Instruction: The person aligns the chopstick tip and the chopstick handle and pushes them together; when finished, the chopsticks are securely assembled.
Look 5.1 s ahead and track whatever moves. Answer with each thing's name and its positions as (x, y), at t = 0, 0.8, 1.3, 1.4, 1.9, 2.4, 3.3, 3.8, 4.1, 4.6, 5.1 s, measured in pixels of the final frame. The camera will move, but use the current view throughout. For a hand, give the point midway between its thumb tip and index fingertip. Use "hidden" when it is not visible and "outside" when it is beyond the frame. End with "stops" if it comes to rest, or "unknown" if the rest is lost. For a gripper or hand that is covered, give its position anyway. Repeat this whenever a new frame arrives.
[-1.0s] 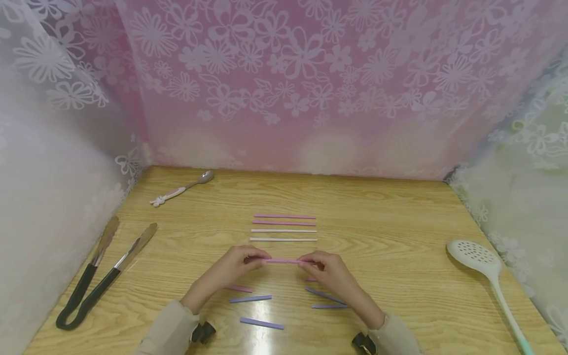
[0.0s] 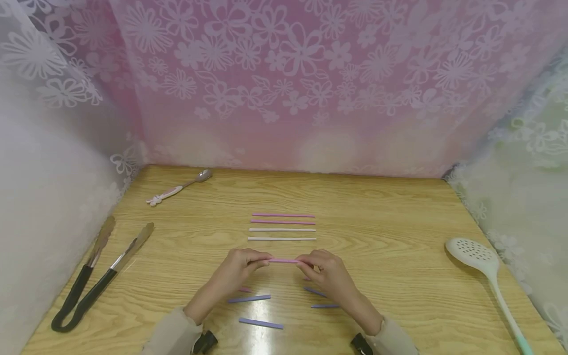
pink chopstick handle: (269, 260) (267, 254) (265, 251) stops
pink chopstick tip: (300, 262) (300, 254) stops
pink chopstick handle: (243, 289) (243, 289) (243, 289) (243, 289) (243, 289) (243, 289) (243, 289) (243, 289) (235, 289) (236, 284) (249, 274)
left hand: (276, 262) (269, 253) (262, 250) (262, 249) (263, 249) (262, 248) (254, 264) (244, 286) (243, 288) (244, 283) (258, 273)
right hand: (303, 265) (312, 257) (314, 254) (313, 253) (313, 251) (313, 250) (321, 257) (325, 278) (328, 281) (330, 282) (321, 279)

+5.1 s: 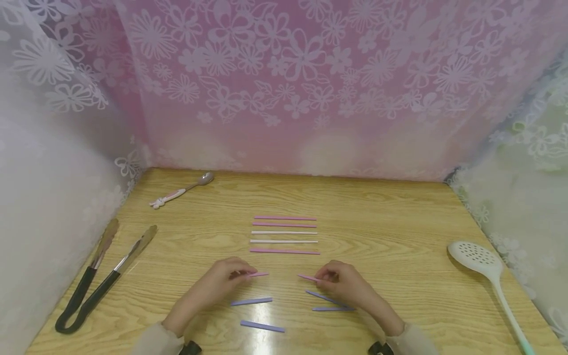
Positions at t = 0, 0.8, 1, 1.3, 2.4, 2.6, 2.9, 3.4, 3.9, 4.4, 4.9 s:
pink chopstick handle: (251, 276) (269, 275) (272, 276) (273, 274) (276, 273) (276, 272) (275, 274) (271, 268) (267, 260) stops
pink chopstick tip: (317, 280) (304, 276) (306, 276) (305, 277) (307, 274) (307, 273) (306, 274) (306, 270) (303, 263) stops
left hand: (259, 275) (275, 275) (278, 275) (280, 272) (283, 274) (283, 273) (283, 275) (272, 268) (267, 262) stops
right hand: (322, 282) (313, 279) (312, 278) (308, 278) (311, 278) (311, 277) (315, 277) (316, 272) (314, 264) stops

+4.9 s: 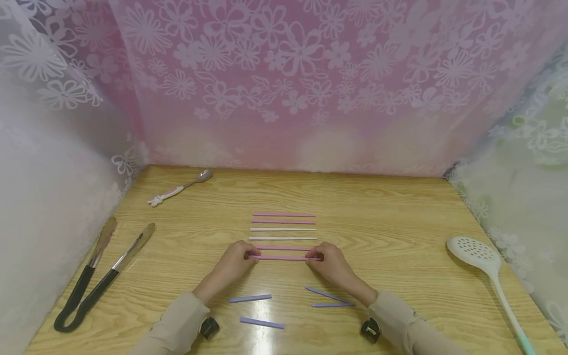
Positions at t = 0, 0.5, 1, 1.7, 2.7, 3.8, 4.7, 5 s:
blue chopstick handle: (250, 298) (250, 298) (250, 298) (253, 299) (257, 291) (268, 284) (273, 275) (271, 275)
blue chopstick tip: (327, 295) (327, 295) (327, 295) (323, 296) (317, 287) (307, 283) (307, 277) (306, 277)
left hand: (266, 258) (265, 258) (263, 269) (260, 295) (264, 291) (278, 284) (281, 276) (280, 277)
right hand: (312, 259) (314, 258) (318, 272) (327, 289) (322, 287) (311, 284) stops

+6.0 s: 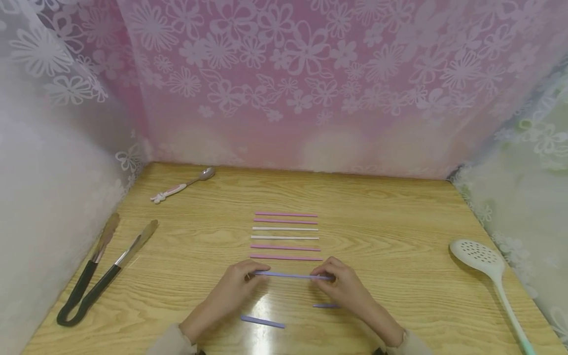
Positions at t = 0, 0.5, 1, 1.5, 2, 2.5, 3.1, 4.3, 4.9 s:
blue chopstick handle: (264, 321) (264, 321) (264, 321) (264, 321) (264, 321) (264, 321) (264, 321) (265, 319) (273, 292)
blue chopstick tip: (328, 306) (328, 306) (328, 306) (328, 306) (328, 306) (328, 306) (328, 306) (331, 308) (317, 294)
left hand: (275, 274) (267, 269) (266, 266) (266, 268) (265, 268) (261, 270) (273, 302) (276, 318) (282, 292)
right hand: (318, 280) (318, 273) (314, 269) (314, 270) (314, 270) (319, 268) (326, 297) (332, 306) (316, 294)

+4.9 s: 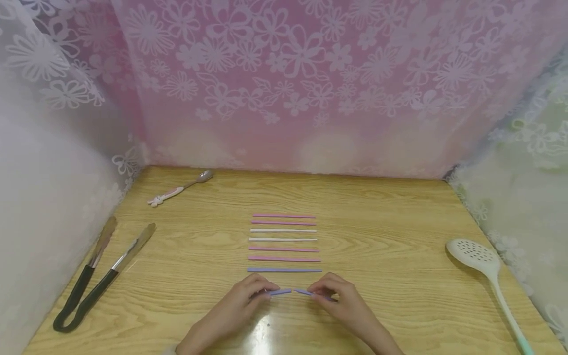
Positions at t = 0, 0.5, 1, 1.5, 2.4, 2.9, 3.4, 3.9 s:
blue chopstick handle: (272, 294) (272, 293) (272, 290) (273, 289) (272, 288) (267, 282) stops
blue chopstick tip: (314, 295) (311, 295) (308, 292) (308, 290) (307, 288) (305, 283) stops
left hand: (281, 294) (282, 294) (284, 292) (281, 291) (281, 286) (272, 283) (265, 281) (264, 283)
right hand: (314, 295) (314, 296) (311, 293) (310, 292) (314, 289) (315, 284) stops

